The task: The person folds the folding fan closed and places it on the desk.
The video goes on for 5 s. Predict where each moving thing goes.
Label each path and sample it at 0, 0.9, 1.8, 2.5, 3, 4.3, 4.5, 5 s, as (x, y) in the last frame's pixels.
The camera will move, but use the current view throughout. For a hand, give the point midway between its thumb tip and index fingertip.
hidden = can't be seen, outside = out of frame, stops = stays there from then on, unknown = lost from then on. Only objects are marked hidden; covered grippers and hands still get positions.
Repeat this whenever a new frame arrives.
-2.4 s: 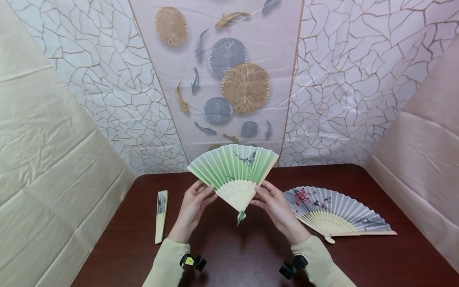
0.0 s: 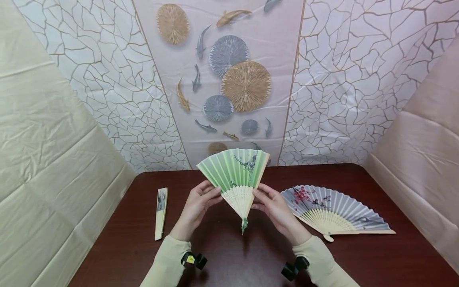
green folding fan with tassel: (237, 179) (234, 182) (234, 185) (233, 189) (233, 192) (237, 190) stops
left hand: (224, 184) (227, 185) (229, 187) (231, 189) (232, 192) (229, 191) (230, 193) (233, 194)
right hand: (255, 188) (253, 191) (251, 194) (248, 197) (247, 201) (251, 197) stops

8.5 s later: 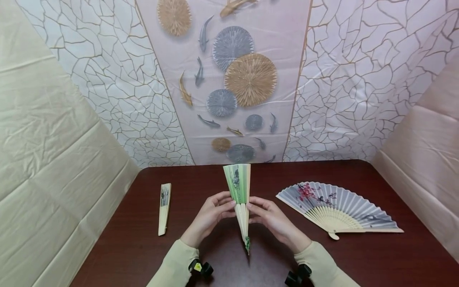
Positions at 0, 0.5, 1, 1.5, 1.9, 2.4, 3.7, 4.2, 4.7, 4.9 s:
green folding fan with tassel: (240, 199) (241, 200) (240, 202) (240, 205) (240, 206) (238, 207) (238, 187) (240, 183) (241, 186) (240, 189)
left hand: (241, 197) (242, 198) (243, 200) (244, 199) (243, 199) (243, 199) (241, 175) unknown
right hand: (248, 202) (247, 202) (246, 206) (245, 209) (244, 210) (243, 210) (244, 216) (247, 207) stops

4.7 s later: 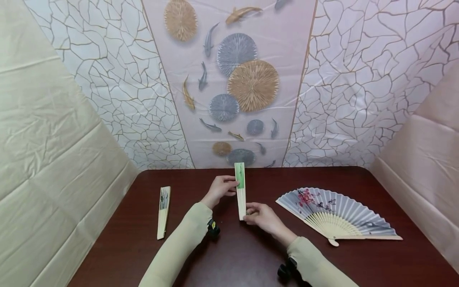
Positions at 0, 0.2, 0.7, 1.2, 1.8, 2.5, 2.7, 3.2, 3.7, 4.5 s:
green folding fan with tassel: (241, 190) (240, 193) (240, 198) (240, 201) (240, 201) stops
left hand: (243, 179) (243, 182) (242, 188) (242, 189) (241, 190) (242, 192) (242, 193) (244, 186) (259, 182) (282, 191)
right hand: (248, 211) (247, 213) (247, 217) (248, 216) (248, 218) (256, 219) (261, 218) (306, 215) (354, 227) (370, 238)

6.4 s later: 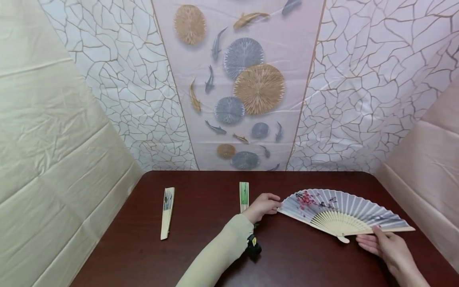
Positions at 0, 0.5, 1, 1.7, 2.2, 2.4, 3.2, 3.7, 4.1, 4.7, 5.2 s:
grey-white folding fan with red blossoms: (340, 212) (336, 194) (322, 173) (299, 152) (275, 142) (270, 144) (262, 145) (261, 146) (263, 148) (262, 152) (259, 154)
left hand: (286, 201) (280, 191) (263, 171) (247, 160) (244, 162) (243, 163) (237, 163) (238, 164) (243, 167) stops
right hand: (371, 226) (367, 205) (356, 187) (334, 171) (313, 164) (308, 164) (287, 169) (288, 170) (289, 170) (286, 173) (283, 174)

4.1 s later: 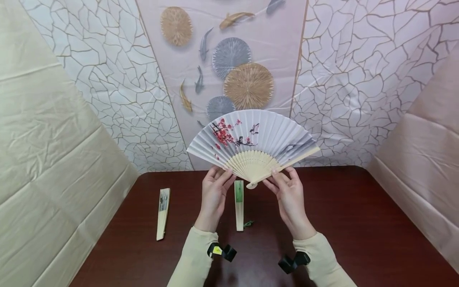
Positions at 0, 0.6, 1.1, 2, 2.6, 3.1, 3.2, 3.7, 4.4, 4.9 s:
grey-white folding fan with red blossoms: (252, 146) (252, 150) (249, 152) (246, 157) (246, 157) (245, 163) (245, 163) (244, 164) stops
left hand: (234, 165) (234, 168) (232, 168) (229, 168) (234, 173) (235, 175) (236, 176) stops
right hand: (279, 167) (276, 170) (273, 171) (270, 172) (270, 172) (266, 175) (265, 176) (263, 178) stops

